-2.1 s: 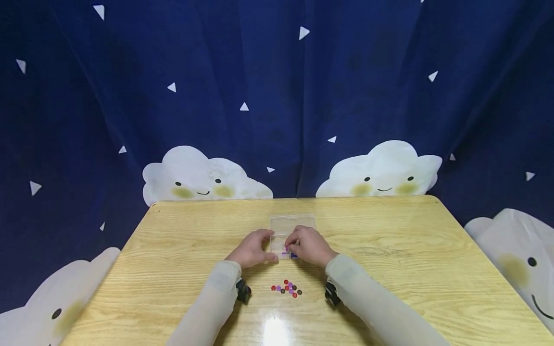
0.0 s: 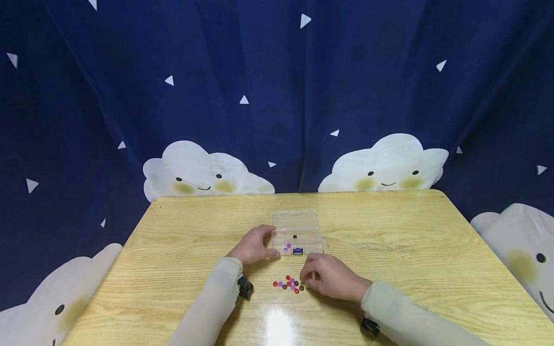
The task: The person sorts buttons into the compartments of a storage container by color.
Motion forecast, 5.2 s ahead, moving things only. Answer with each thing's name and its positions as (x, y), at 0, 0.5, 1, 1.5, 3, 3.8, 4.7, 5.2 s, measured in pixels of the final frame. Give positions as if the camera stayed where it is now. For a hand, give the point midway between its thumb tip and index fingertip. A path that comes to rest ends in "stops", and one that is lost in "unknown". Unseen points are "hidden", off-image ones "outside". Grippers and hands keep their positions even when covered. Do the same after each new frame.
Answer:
dark brown button: (302, 287) (302, 287) (301, 288) (300, 287) (301, 284) (309, 259) (319, 230) (315, 224)
right hand: (305, 281) (305, 285) (304, 285) (303, 287) (304, 284) (311, 259) (323, 231) (319, 226)

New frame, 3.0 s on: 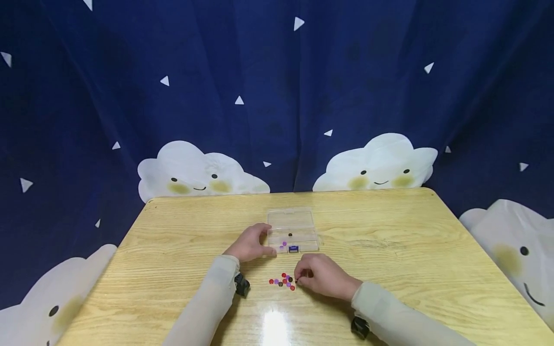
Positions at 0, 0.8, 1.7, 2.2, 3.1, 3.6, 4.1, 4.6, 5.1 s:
dark brown button: (297, 281) (304, 256) (314, 228) (309, 222) (300, 225) (298, 225) (296, 228) (299, 232) hidden
right hand: (299, 280) (306, 256) (318, 228) (314, 223) (305, 225) (302, 226) (301, 227) (300, 227) (297, 230)

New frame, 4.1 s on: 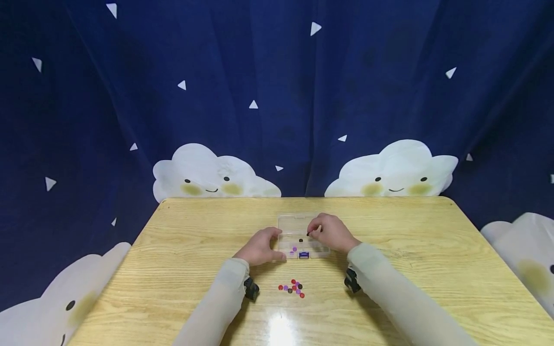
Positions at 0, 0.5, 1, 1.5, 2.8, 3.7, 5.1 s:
red button: (293, 282) (293, 282) (293, 282) (293, 282) (293, 282) (292, 283) (288, 318)
right hand: (312, 234) (311, 234) (308, 236) (306, 246) (295, 283) (294, 281) (290, 314)

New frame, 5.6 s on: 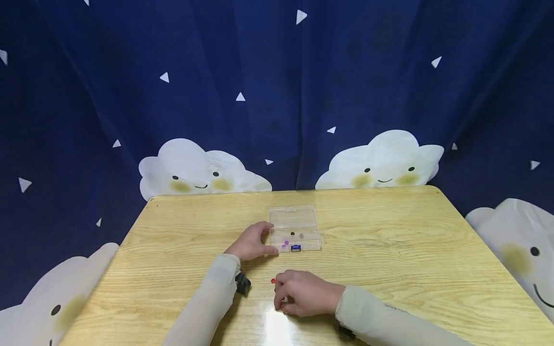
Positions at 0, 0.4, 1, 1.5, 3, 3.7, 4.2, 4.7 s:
red button: (280, 309) (283, 311) (283, 308) (284, 305) (304, 249) (309, 232) (312, 234) (312, 239)
right hand: (281, 309) (285, 309) (285, 308) (286, 304) (306, 249) (312, 233) (314, 234) (315, 238)

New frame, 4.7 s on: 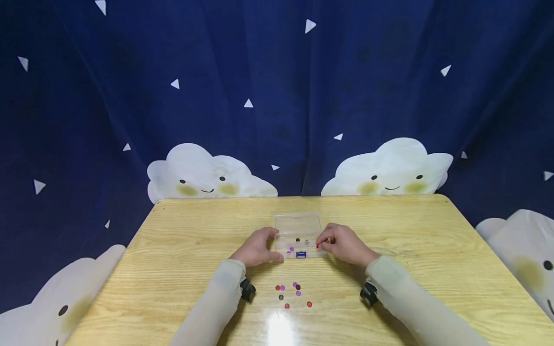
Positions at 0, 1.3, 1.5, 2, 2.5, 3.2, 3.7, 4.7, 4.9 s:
right hand: (321, 245) (319, 255) (316, 262) (315, 295) (309, 304) stops

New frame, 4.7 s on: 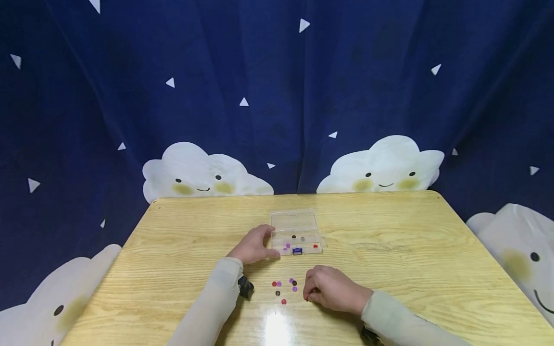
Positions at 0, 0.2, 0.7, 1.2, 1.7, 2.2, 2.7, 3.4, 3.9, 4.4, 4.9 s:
red button: (307, 300) (308, 298) (313, 282) (319, 259) (319, 243) (315, 240) (313, 241) (313, 243) (312, 244) hidden hidden
right hand: (307, 299) (308, 297) (315, 279) (321, 259) (321, 244) (318, 241) (316, 241) (315, 242) (315, 242) (315, 242) (310, 247)

